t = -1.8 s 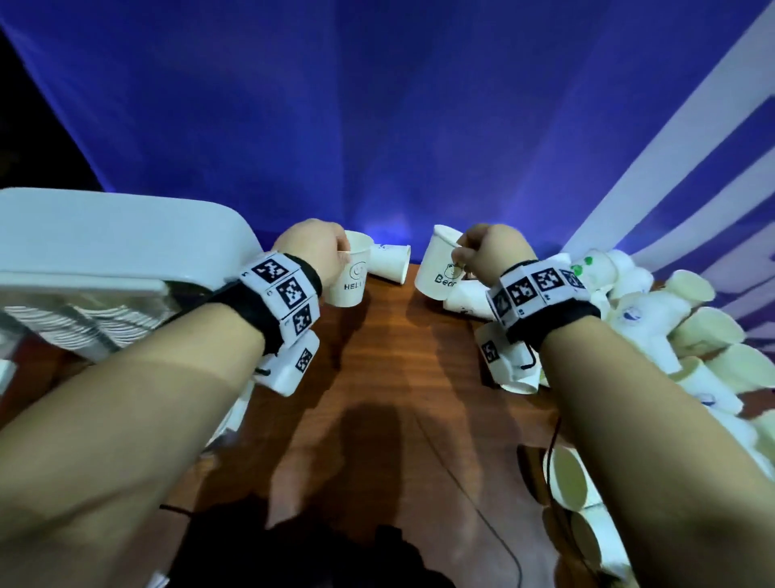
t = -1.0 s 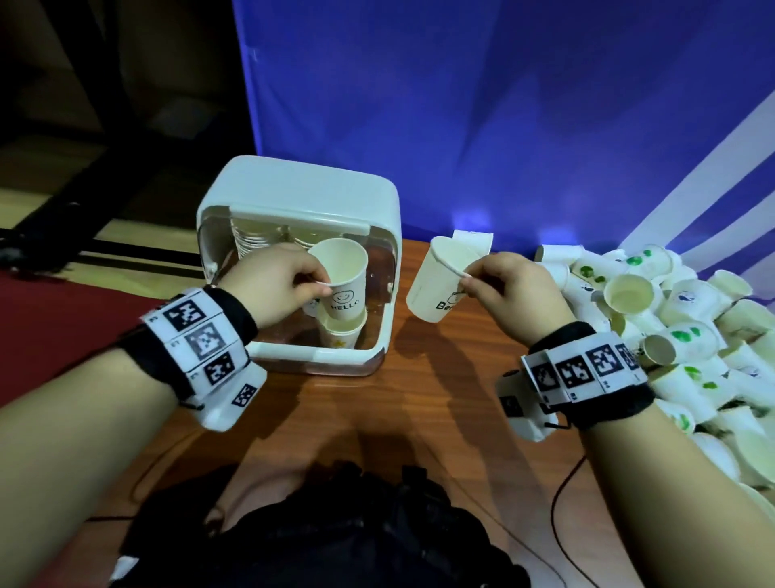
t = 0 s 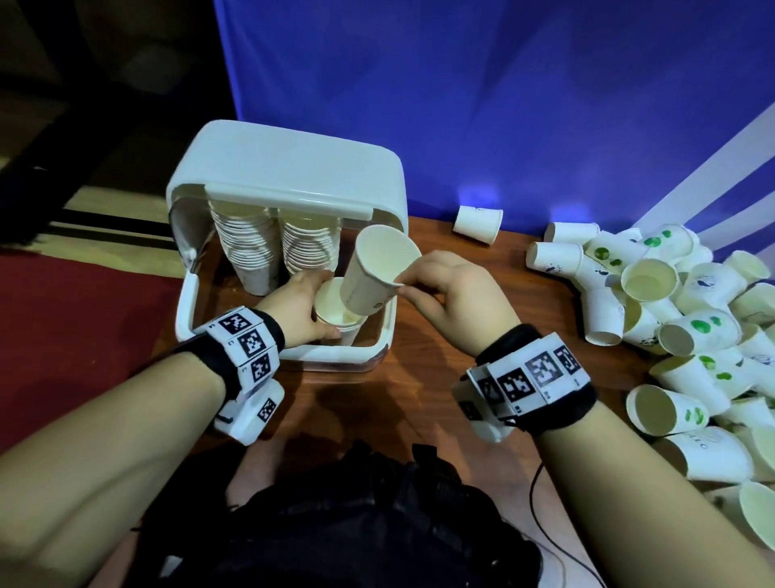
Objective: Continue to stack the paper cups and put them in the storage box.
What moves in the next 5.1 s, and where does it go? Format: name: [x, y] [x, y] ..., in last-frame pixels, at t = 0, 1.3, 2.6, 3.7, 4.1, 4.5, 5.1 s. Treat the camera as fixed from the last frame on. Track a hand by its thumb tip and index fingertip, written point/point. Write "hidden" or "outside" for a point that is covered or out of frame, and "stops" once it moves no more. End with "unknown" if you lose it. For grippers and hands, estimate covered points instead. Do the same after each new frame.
white paper cup: [478, 223] [484, 224] [470, 215] [348, 302] hidden hidden hidden
paper cup with line drawing: [649, 282] [649, 282] [653, 221] [430, 257] [371, 279] [361, 294] hidden
left hand: [341, 336]/[331, 273] [506, 254]/[502, 205] [515, 257]/[496, 184] [357, 334]/[342, 273] [358, 340]/[346, 279] [350, 339]/[340, 279] [453, 318]/[460, 281]
right hand: [400, 289]/[399, 284] [677, 307]/[667, 241] [632, 260]/[655, 186] [411, 298]/[436, 232] [354, 317]/[384, 259] [353, 330]/[381, 265] [533, 334]/[529, 328]

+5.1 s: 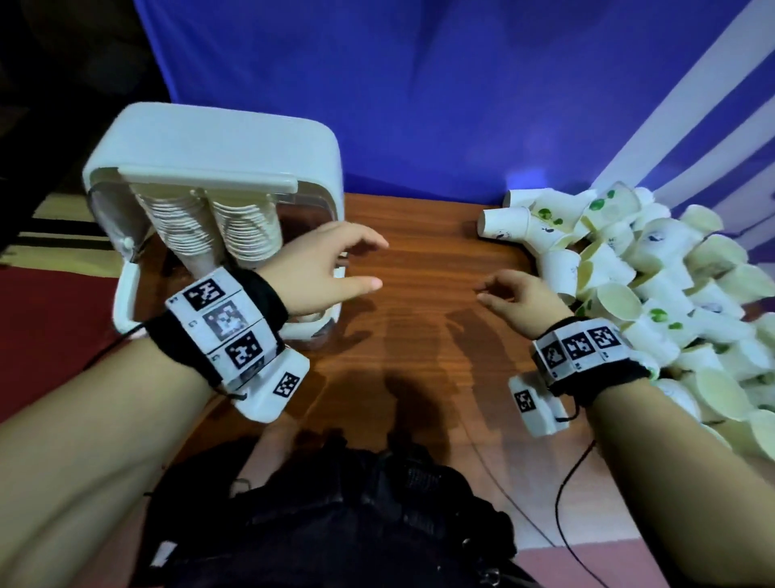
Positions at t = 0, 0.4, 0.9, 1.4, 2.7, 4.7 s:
paper cup with girl drawing: [558, 273] [558, 273] [564, 282] [554, 211] [298, 277] hidden
paper cup with green globe print: [612, 304] [612, 304] [605, 305] [579, 261] [330, 227] hidden
left hand: [381, 282]/[389, 246] [537, 263]/[535, 245] [569, 260]/[560, 258] [541, 196]/[539, 204] [294, 304]/[281, 255] [505, 246]/[498, 217]
right hand: [475, 296]/[473, 291] [599, 305]/[614, 298] [624, 294]/[626, 299] [608, 249]/[600, 250] [351, 226]/[349, 223] [563, 258]/[561, 266]

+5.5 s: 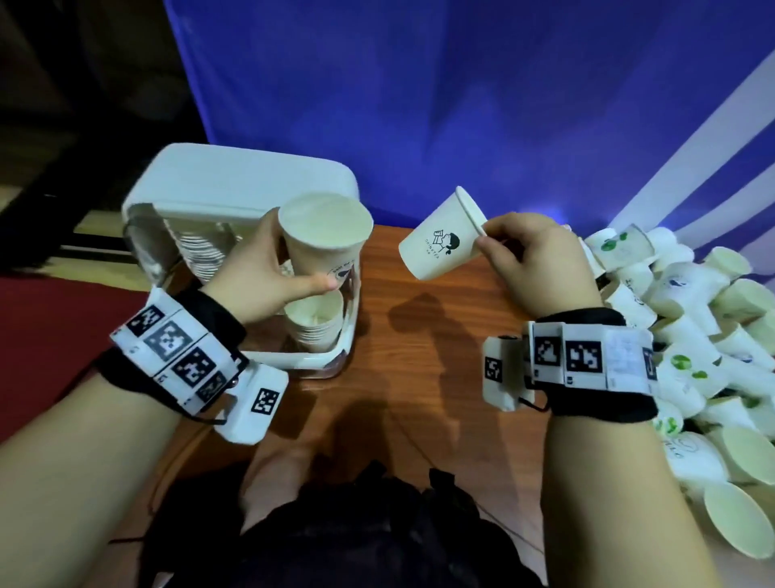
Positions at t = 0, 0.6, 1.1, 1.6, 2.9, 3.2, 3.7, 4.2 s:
paper cup with blue logo: [325, 238] [303, 296] hidden hidden hidden hidden hidden hidden
paper cup with girl drawing: [442, 235] [374, 233] [299, 279] hidden hidden hidden hidden hidden
paper cup with green leaf print: [573, 248] [573, 248] [573, 248] hidden [475, 317] [489, 301] [318, 228] [314, 265]
paper cup with panda print: [596, 329] [596, 329] [596, 329] [596, 329] [596, 312] [580, 274] [474, 239] [386, 208]
left hand: [354, 280]/[317, 211] [321, 328]/[297, 272] [320, 332]/[297, 278] [316, 325]/[281, 248] [458, 307]/[491, 290] [497, 324]/[484, 286] [355, 268]/[319, 214] [323, 305]/[298, 251]
right hand: [479, 235]/[475, 232] [399, 234]/[400, 233] [321, 298]/[323, 299] [345, 296]/[342, 267] [586, 306]/[587, 305] [588, 265]/[579, 260] [497, 229]/[492, 221] [425, 204]/[426, 200]

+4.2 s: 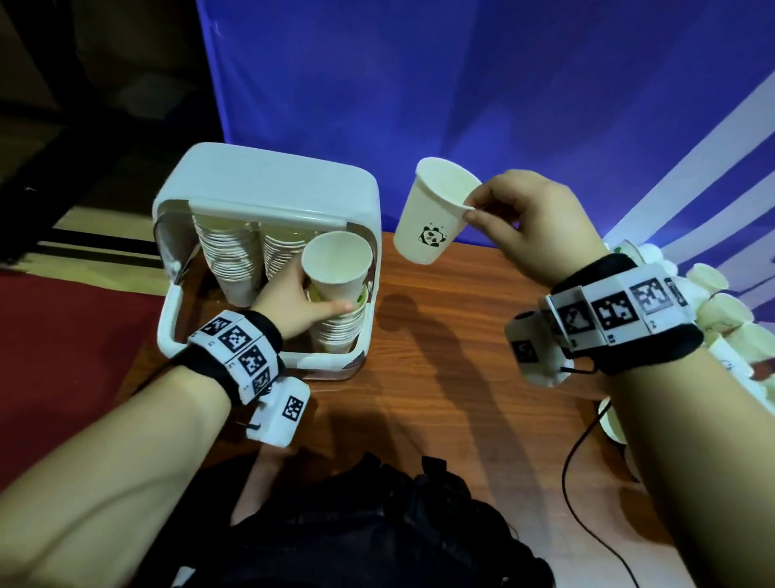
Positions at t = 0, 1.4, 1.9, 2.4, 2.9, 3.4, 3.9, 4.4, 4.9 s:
paper cup with panda print: [435, 212] [338, 295] hidden hidden hidden hidden hidden hidden hidden
paper cup with HELLO smiley: hidden hidden hidden [662, 451] [623, 441] [443, 360] [321, 242] [342, 289] hidden
paper cup with green globe print: hidden hidden hidden [736, 527] [764, 527] [589, 432] [430, 313] [400, 224] [341, 285]
left hand: [352, 305]/[326, 252] [346, 326]/[327, 251] [499, 428]/[506, 400] [694, 478]/[679, 432] [667, 491]/[641, 417] [480, 410]/[439, 331] [342, 281]/[292, 211] [355, 323]/[321, 264] [351, 324]/[323, 267]
right hand: [467, 211]/[466, 207] [374, 303]/[361, 272] [633, 439]/[623, 421] [755, 564]/[741, 544] outside [622, 444]/[611, 429] [459, 322]/[459, 316] [432, 233]/[433, 232] [366, 300]/[354, 302]

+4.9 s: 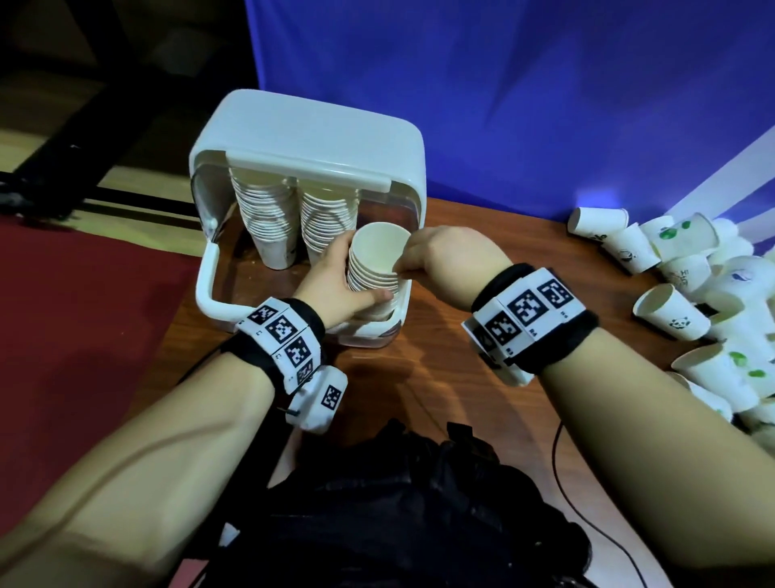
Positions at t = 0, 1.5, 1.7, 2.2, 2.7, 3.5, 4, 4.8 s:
paper cup with green leaf print: hidden [719, 405] [704, 368] [510, 235] [395, 236] hidden hidden hidden
paper cup with rabbit drawing: hidden outside [774, 409] [573, 283] [497, 210] [385, 225] [377, 245] hidden
left hand: [389, 292]/[361, 230] [690, 399]/[674, 396] [675, 359]/[660, 351] [474, 222]/[466, 221] [384, 235]/[381, 231] [380, 294]/[354, 237] [380, 290]/[354, 236] [379, 292]/[355, 273]
right hand: [408, 267]/[394, 268] outside outside [595, 279]/[590, 268] [525, 205]/[524, 197] [404, 228]/[401, 224] [397, 267]/[384, 255] [385, 294]/[391, 269]

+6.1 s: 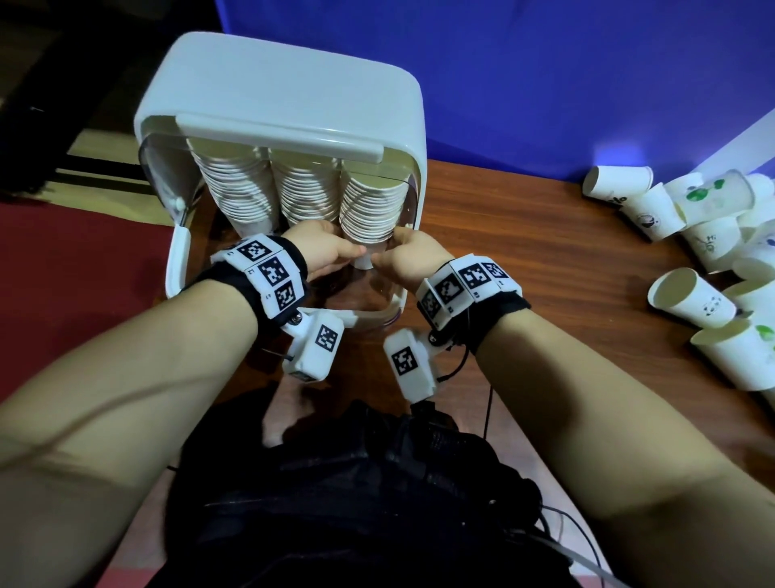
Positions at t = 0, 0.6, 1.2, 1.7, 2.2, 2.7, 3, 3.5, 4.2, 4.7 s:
paper cup with panda print: [691, 298] [691, 298] [691, 298] [704, 295] [606, 250] [256, 251] [278, 264] [275, 270] [284, 290] hidden
white paper cup with HELLO print: [735, 353] [735, 353] [735, 353] [757, 355] [680, 297] [390, 270] [351, 242] [279, 210] [267, 255] [275, 262]
left hand: [364, 255]/[359, 246] [437, 291]/[437, 279] [673, 306]/[660, 294] [688, 290]/[692, 293] [605, 254]/[589, 255] [244, 259]/[243, 263] [269, 271]/[269, 269] [289, 289]/[268, 224] [274, 291]/[259, 218] [424, 315]/[433, 274]
right hand: [367, 266]/[363, 253] [505, 310]/[496, 294] [758, 354]/[738, 337] [768, 337]/[745, 332] [690, 288]/[664, 282] [411, 264]/[399, 252] [374, 246]/[369, 238] [307, 236]/[306, 233] [290, 276]/[281, 264] [496, 322]/[490, 287]

